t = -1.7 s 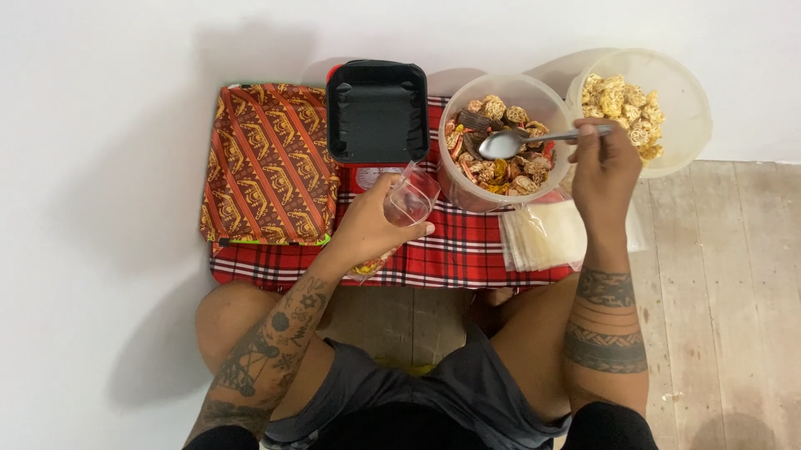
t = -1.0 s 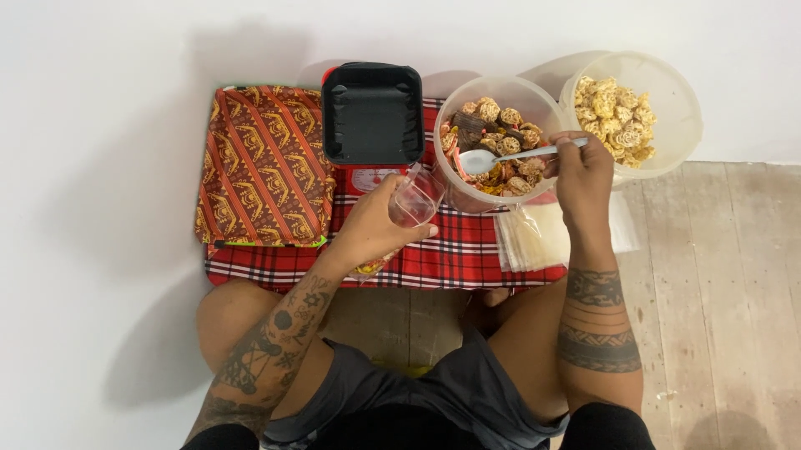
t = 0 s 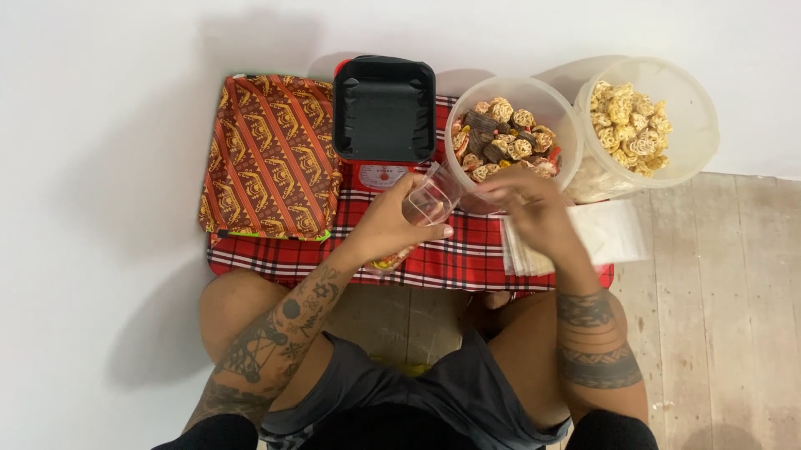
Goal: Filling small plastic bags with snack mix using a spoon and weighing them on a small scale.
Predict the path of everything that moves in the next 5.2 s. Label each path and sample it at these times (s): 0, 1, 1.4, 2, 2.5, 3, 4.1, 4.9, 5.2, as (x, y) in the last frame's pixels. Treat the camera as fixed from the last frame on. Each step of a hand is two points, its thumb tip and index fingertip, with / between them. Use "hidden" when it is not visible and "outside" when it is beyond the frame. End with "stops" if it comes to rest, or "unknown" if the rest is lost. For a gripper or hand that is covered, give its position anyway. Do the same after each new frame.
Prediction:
metal spoon: (466, 194) (439, 204) (519, 155) (517, 167) (534, 158) (532, 171) (471, 186) (448, 206) (459, 183)
small clear zip bag with snack mix: (417, 217) (418, 216) (421, 214) (403, 195) (409, 200) (413, 208) (412, 229) (411, 235) (412, 216)
left hand: (450, 235)/(434, 188) (445, 235)/(432, 192) (443, 236)/(429, 188) (425, 191)/(410, 139) (437, 204)/(421, 151) (445, 217)/(430, 168) (451, 242)/(437, 201) (449, 252)/(444, 209) (446, 233)/(429, 183)
right hand: (497, 190)/(483, 186) (467, 201)/(451, 199) (584, 143)/(569, 143) (541, 159)/(530, 158) (580, 145)/(563, 144) (578, 152)/(562, 155) (509, 182)/(493, 175) (469, 197)/(458, 200) (501, 175)/(487, 175)

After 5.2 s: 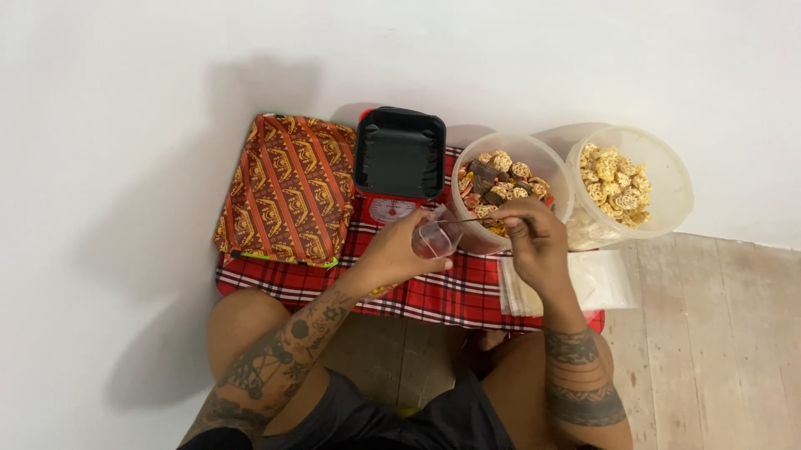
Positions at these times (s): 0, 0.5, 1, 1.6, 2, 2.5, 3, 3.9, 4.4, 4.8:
metal spoon: (466, 221) (469, 224) (471, 226) (459, 248) (469, 227) (467, 233) (458, 232) (476, 215) (471, 221) (454, 234)
small clear zip bag with snack mix: (419, 250) (424, 253) (425, 253) (418, 288) (421, 256) (422, 252) stops
left hand: (451, 268)/(436, 220) (452, 270)/(443, 218) (453, 270)/(442, 215) (448, 286)/(461, 249) (451, 276)/(447, 216) (450, 273)/(444, 217) (449, 266)/(437, 213) stops
right hand: (505, 217)/(492, 216) (511, 219)/(494, 219) (510, 221)/(495, 222) (475, 242)/(465, 245) (505, 224)/(495, 223) (495, 228)/(487, 228) (479, 232)/(469, 229) (516, 215)/(504, 210) (506, 221)/(494, 215) (478, 232)/(466, 231)

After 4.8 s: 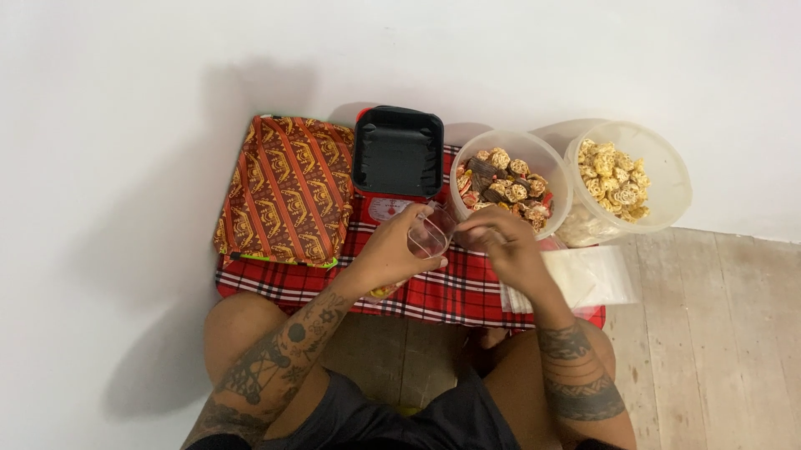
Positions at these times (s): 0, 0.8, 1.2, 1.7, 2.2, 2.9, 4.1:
metal spoon: (451, 231) (448, 243) (511, 187) (512, 208) (523, 202) (506, 207) (454, 240)
left hand: (442, 265)/(432, 213) (437, 280)/(444, 230) (443, 274)/(433, 215) (441, 273)/(432, 218) (446, 252)/(427, 192) (449, 256)/(433, 196) (454, 277)/(444, 220)
right hand: (474, 229)/(462, 229) (476, 239)/(462, 239) (572, 185)/(554, 182) (532, 202)/(522, 198) (564, 192)/(553, 191) (531, 200)/(523, 197) (480, 234)/(466, 230)

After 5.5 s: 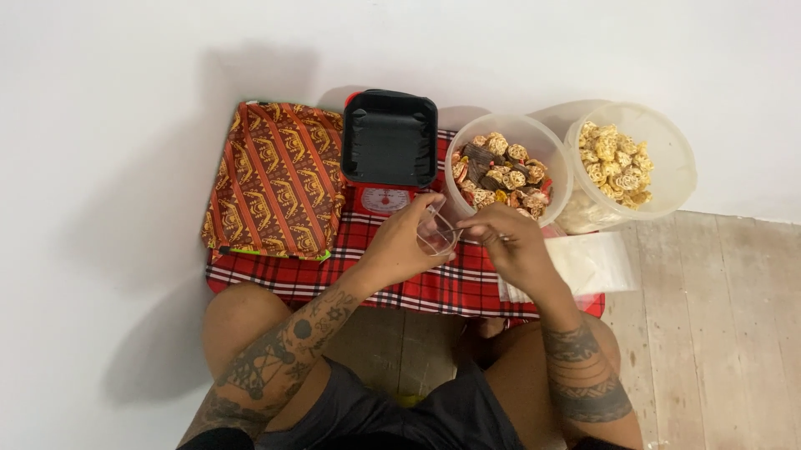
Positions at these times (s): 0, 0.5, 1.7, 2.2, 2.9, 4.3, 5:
metal spoon: (453, 231) (455, 228) (573, 197) (564, 183) (532, 195) (477, 204) (534, 215)
small clear zip bag with snack mix: (427, 239) (426, 236) (423, 233) (442, 239) (449, 244) (428, 242) (435, 221)
left hand: (451, 256)/(440, 198) (452, 253)/(437, 207) (448, 250)/(435, 199) (459, 258)/(450, 211) (456, 263)/(449, 228) (456, 246)/(458, 198) (445, 251)/(441, 191)
right hand: (470, 228)/(460, 226) (479, 220)/(463, 223) (607, 168)/(604, 176) (598, 159)/(596, 155) (563, 170)/(547, 174) (544, 186)/(524, 181) (562, 198)/(552, 194)

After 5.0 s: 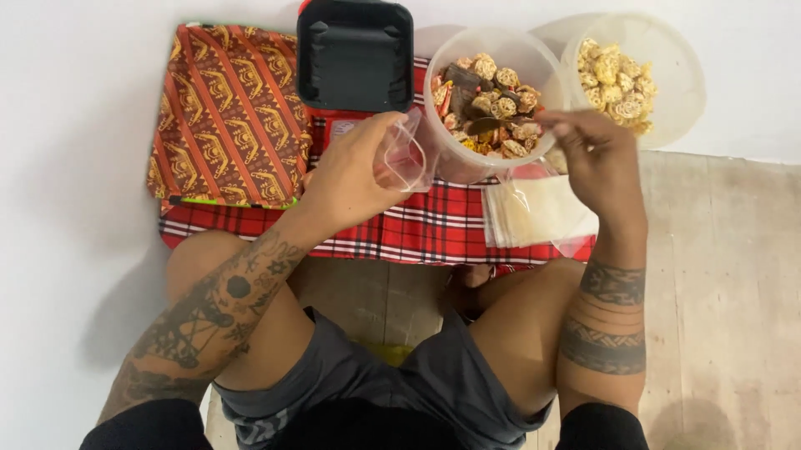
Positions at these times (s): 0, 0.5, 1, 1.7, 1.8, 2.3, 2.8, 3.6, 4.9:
metal spoon: (516, 121) (461, 143) (461, 143) (461, 143) (461, 143) (461, 143) (461, 143) (461, 143) hidden
small clear zip bag with snack mix: (400, 157) (379, 164) (353, 178) (312, 9) (306, 3) (308, 11) (305, 25) stops
left hand: (416, 194)/(406, 120) (423, 181)/(398, 113) (406, 180)/(383, 114) (347, 57)/outside (344, 41)/outside (333, 40)/(310, 16) (361, 188)/(364, 169) (339, 212)/(340, 177) (203, 150)/(364, 129)
right hand: (552, 122)/(539, 118) (507, 197)/(522, 152) (442, 188)/(428, 169) (360, 68)/outside (350, 45)/outside (368, 43)/outside (431, 112)/(414, 96) (395, 207)/(385, 178) (499, 71)/(465, 86)

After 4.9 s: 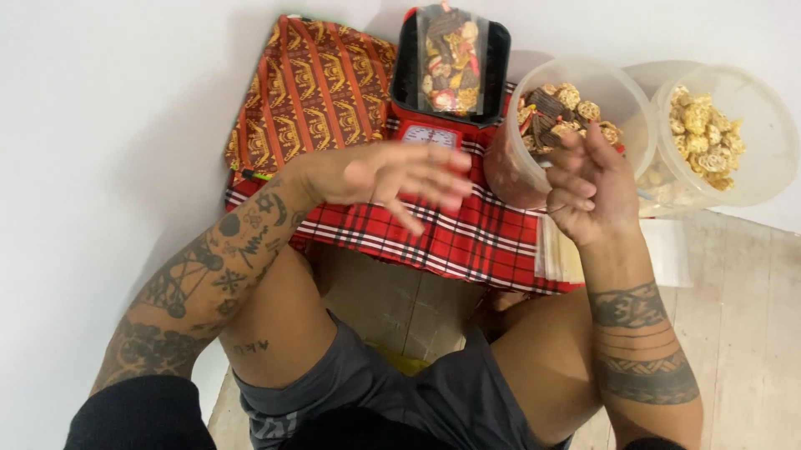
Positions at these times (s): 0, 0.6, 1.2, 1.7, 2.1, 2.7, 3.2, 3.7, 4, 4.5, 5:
metal spoon: hidden (563, 157) (597, 180) (597, 180) (597, 180) (580, 185) (586, 147) (640, 127) (592, 135) (627, 134) (632, 117)
small clear zip bag with snack mix: (452, 60) (452, 60) (446, 55) (460, 39) (443, 110) (492, 126) (491, 139) (484, 144) (487, 145) (484, 158) (478, 162)
left hand: (342, 161)/(471, 163) (383, 90)/(399, 137) (430, 101)/(415, 53) (447, 97)/(405, 29) (461, 173)/(455, 151) (487, 181)/(483, 147) (488, 180)/(487, 139) (478, 180)/(488, 145) (482, 173)/(488, 143) (483, 173)/(480, 162) (475, 177)/(473, 167)
right hand: (605, 127)/(569, 136) (610, 150)/(620, 176) (482, 104)/(502, 65) (461, 91)/(508, 32) (454, 187)/(468, 140) (608, 213)/(618, 181) (615, 133)/(601, 135) (702, 118)/(675, 120) (614, 125)/(603, 127) (687, 124)/(661, 129) (670, 113)/(655, 117)

